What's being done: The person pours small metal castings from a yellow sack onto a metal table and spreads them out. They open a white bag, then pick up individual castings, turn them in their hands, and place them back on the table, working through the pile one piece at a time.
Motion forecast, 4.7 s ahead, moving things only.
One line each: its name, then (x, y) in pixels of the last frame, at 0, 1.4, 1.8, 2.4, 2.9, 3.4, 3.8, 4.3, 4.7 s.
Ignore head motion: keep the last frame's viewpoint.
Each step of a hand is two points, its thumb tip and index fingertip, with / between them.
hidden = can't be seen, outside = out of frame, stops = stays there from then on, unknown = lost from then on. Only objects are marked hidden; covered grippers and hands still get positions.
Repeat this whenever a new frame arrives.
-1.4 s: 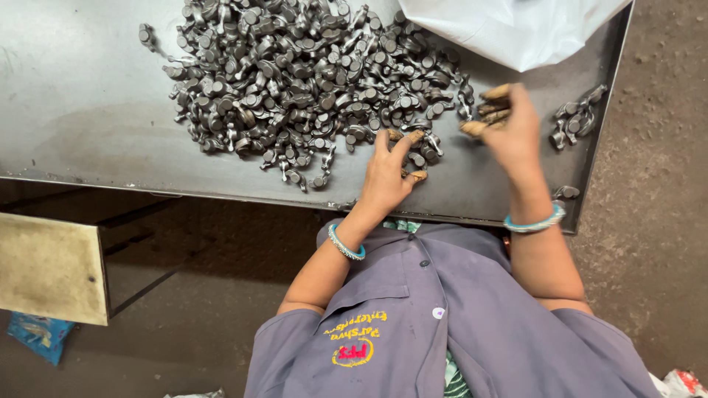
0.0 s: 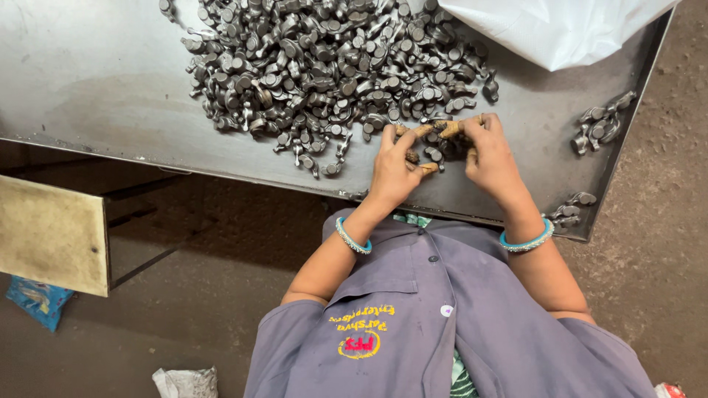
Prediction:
bunch of metal castings: (440, 144) (457, 164) (473, 163) (471, 181) hidden hidden hidden hidden hidden
bunch of metal castings: hidden (432, 149) (432, 149) (436, 155) (442, 156) (485, 161) (490, 128) hidden hidden
bunch of metal castings: hidden hidden hidden hidden hidden (433, 163) (443, 156) (459, 169) (457, 181)
left hand: (425, 165)/(421, 129) (423, 169)/(425, 130) (419, 168)/(422, 133) (428, 167)/(430, 137) (415, 159)/(417, 134) (436, 173)/(436, 149) (413, 151)/(422, 132) (444, 157)/(450, 143) (431, 165)/(435, 147)
right hand: (471, 149)/(459, 126) (441, 176)/(461, 151) (458, 169)/(475, 155) (477, 171)/(474, 150) (453, 167)/(449, 150) (497, 158)/(483, 149) (480, 153)/(494, 121) (468, 161)/(466, 153) (459, 166)/(452, 162)

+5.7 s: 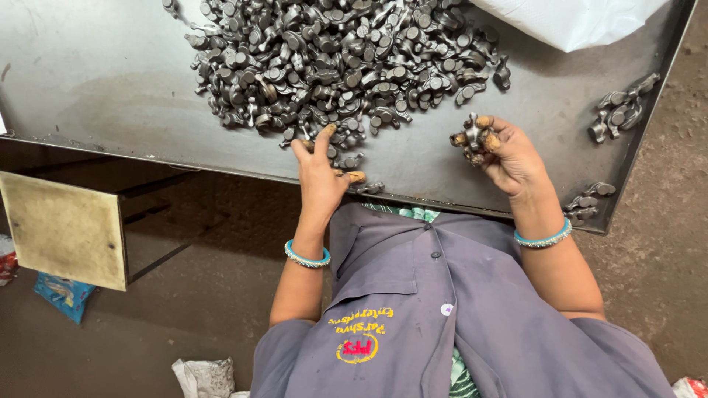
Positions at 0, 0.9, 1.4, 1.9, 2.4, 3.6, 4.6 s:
bunch of metal castings: hidden (434, 104) (473, 147) hidden hidden hidden hidden
bunch of metal castings: hidden hidden hidden (469, 128) (501, 141) hidden hidden
bunch of metal castings: (345, 149) (371, 151) (418, 151) (435, 148) (452, 142) (451, 144) (457, 151)
left hand: (359, 176)/(331, 125) (375, 187)/(344, 131) (416, 170)/(385, 108) (435, 162)/(402, 103) (450, 153)/(417, 94) (456, 156)/(445, 132) (446, 147)/(446, 143)
right hand: (487, 132)/(479, 123) (445, 114)/(441, 95) (478, 150)/(475, 136) (460, 143)/(473, 113) (508, 141)/(507, 125) (509, 135)/(521, 118) (473, 155)/(468, 135)

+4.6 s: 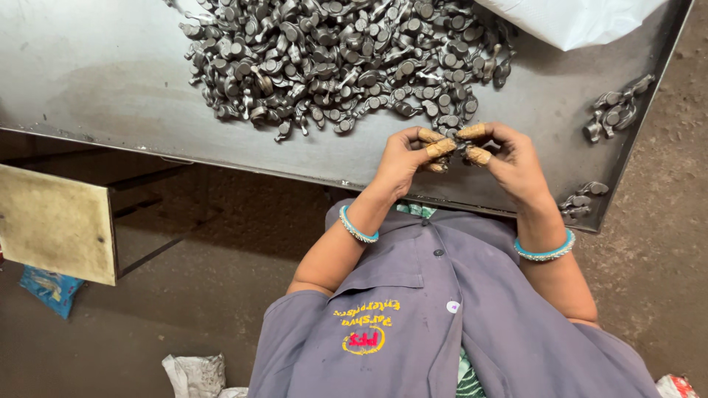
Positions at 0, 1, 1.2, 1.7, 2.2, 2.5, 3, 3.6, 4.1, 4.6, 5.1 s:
bunch of metal castings: hidden (445, 147) (465, 156) (482, 156) (475, 170) (482, 167) hidden hidden hidden hidden hidden
bunch of metal castings: hidden hidden hidden (449, 130) (445, 148) (446, 150) (441, 146) (464, 155) (506, 72) hidden hidden
bunch of metal castings: hidden hidden hidden hidden hidden hidden hidden hidden hidden (442, 136) (484, 154)
bunch of metal castings: hidden hidden hidden hidden hidden hidden hidden hidden hidden (404, 112) (433, 145)
left hand: (442, 144)/(442, 140) (429, 136)/(435, 111) (437, 141)/(447, 114) (436, 142)/(449, 118) (436, 162)/(443, 139) (429, 163)/(427, 130) (416, 161)/(416, 126) (439, 160)/(441, 147) (416, 136)/(408, 107) (398, 134)/(403, 98) (436, 162)/(436, 131)
right hand: (470, 153)/(465, 133) (459, 160)/(448, 154) (486, 172)/(471, 164) (481, 158)/(490, 143) (487, 171)/(480, 154) (478, 171)/(470, 156) (443, 154)/(442, 145) (474, 147)/(469, 137) (492, 98)/(504, 81) (445, 149)/(444, 132) (498, 147)/(484, 140)

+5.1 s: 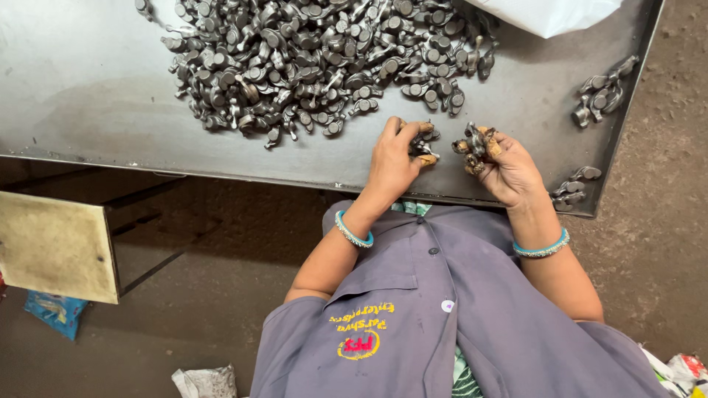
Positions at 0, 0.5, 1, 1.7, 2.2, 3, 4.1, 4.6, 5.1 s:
bunch of metal castings: (424, 140) (425, 141) (452, 131) (484, 76) hidden hidden hidden hidden hidden
small metal casting: hidden hidden (416, 156) (412, 164) (424, 157) (467, 150) hidden hidden hidden
bunch of metal castings: hidden hidden hidden hidden (367, 101) (391, 120) (446, 149) hidden hidden
small metal casting: hidden hidden hidden hidden hidden hidden (412, 124) (412, 121) (441, 131)
bunch of metal castings: hidden hidden hidden hidden hidden hidden hidden (335, 115) (397, 135)
left hand: (428, 158)/(426, 127) (412, 158)/(408, 126) (412, 153)/(410, 126) (394, 139)/(375, 100) (380, 134)/(365, 86) (401, 148)/(391, 104) (380, 139)/(365, 109) (348, 140)/(324, 100) (402, 153)/(395, 117)
right hand: (489, 138)/(474, 132) (477, 114)/(485, 84) (448, 137)/(450, 120) (465, 117)/(475, 89) (434, 165)/(428, 155) (476, 141)/(468, 128) (457, 148)/(450, 137) (412, 133)/(413, 110) (453, 128)/(456, 114)

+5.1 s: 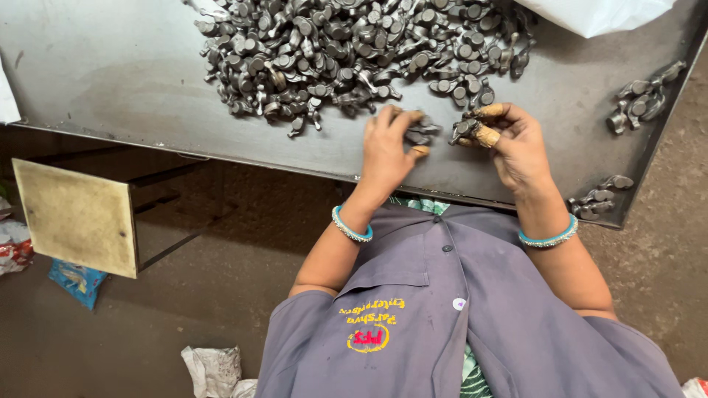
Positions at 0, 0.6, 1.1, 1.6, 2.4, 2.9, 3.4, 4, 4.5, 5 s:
bunch of metal castings: (420, 132) (479, 167) hidden hidden hidden hidden hidden hidden hidden hidden
bunch of metal castings: hidden (453, 125) (458, 125) (482, 149) hidden hidden hidden hidden hidden hidden
bunch of metal castings: hidden hidden (444, 140) (444, 140) (447, 140) (476, 149) hidden hidden hidden hidden
small metal casting: hidden hidden hidden hidden hidden (433, 149) (430, 145) (478, 154) hidden hidden
small metal casting: hidden (425, 116) (425, 116) (425, 116) (422, 123) (418, 121) (414, 124) (421, 130) (446, 138) (490, 138)
left hand: (424, 151)/(419, 113) (447, 160)/(450, 146) (424, 137)/(416, 108) (422, 139)/(414, 109) (417, 137)/(414, 102) (421, 133)/(415, 102) (400, 121)/(399, 108) (401, 128)/(406, 115) (430, 128)/(433, 123) (446, 130)/(444, 120)
right hand: (479, 128)/(482, 114) (479, 153)/(478, 147) (480, 137)/(458, 112) (482, 149)/(488, 134) (461, 139)/(453, 121) (482, 148)/(482, 136) (454, 158)/(430, 142) (488, 149)/(486, 134) (468, 138)/(466, 118) (487, 125)/(495, 115)

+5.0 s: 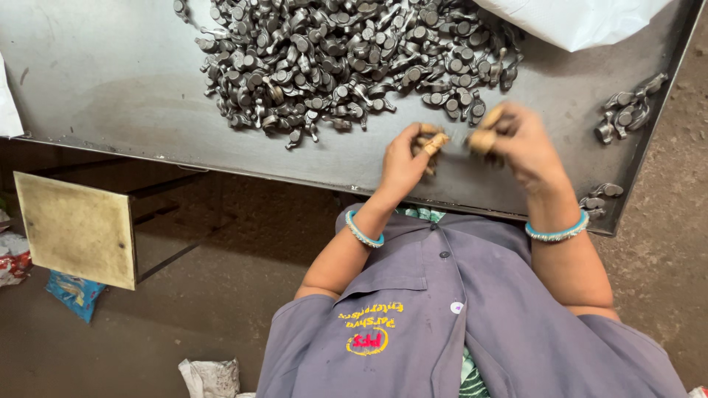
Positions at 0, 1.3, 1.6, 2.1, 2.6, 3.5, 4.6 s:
small metal casting: hidden (442, 135) (442, 135) (463, 138) (520, 55) hidden hidden
small metal casting: hidden (438, 116) (438, 116) (438, 116) (438, 116) (453, 151) hidden
left hand: (440, 139)/(438, 129) (426, 159)/(427, 130) (420, 156)/(419, 134) (418, 139)/(412, 117) (418, 138)/(413, 116) (441, 141)/(442, 138) (423, 114)/(423, 80)
right hand: (480, 133)/(487, 124) (485, 147)/(477, 136) (446, 139)/(473, 108) (456, 144)/(473, 121) (503, 94)/(522, 59) (475, 138)/(471, 137) (462, 147)/(459, 134)

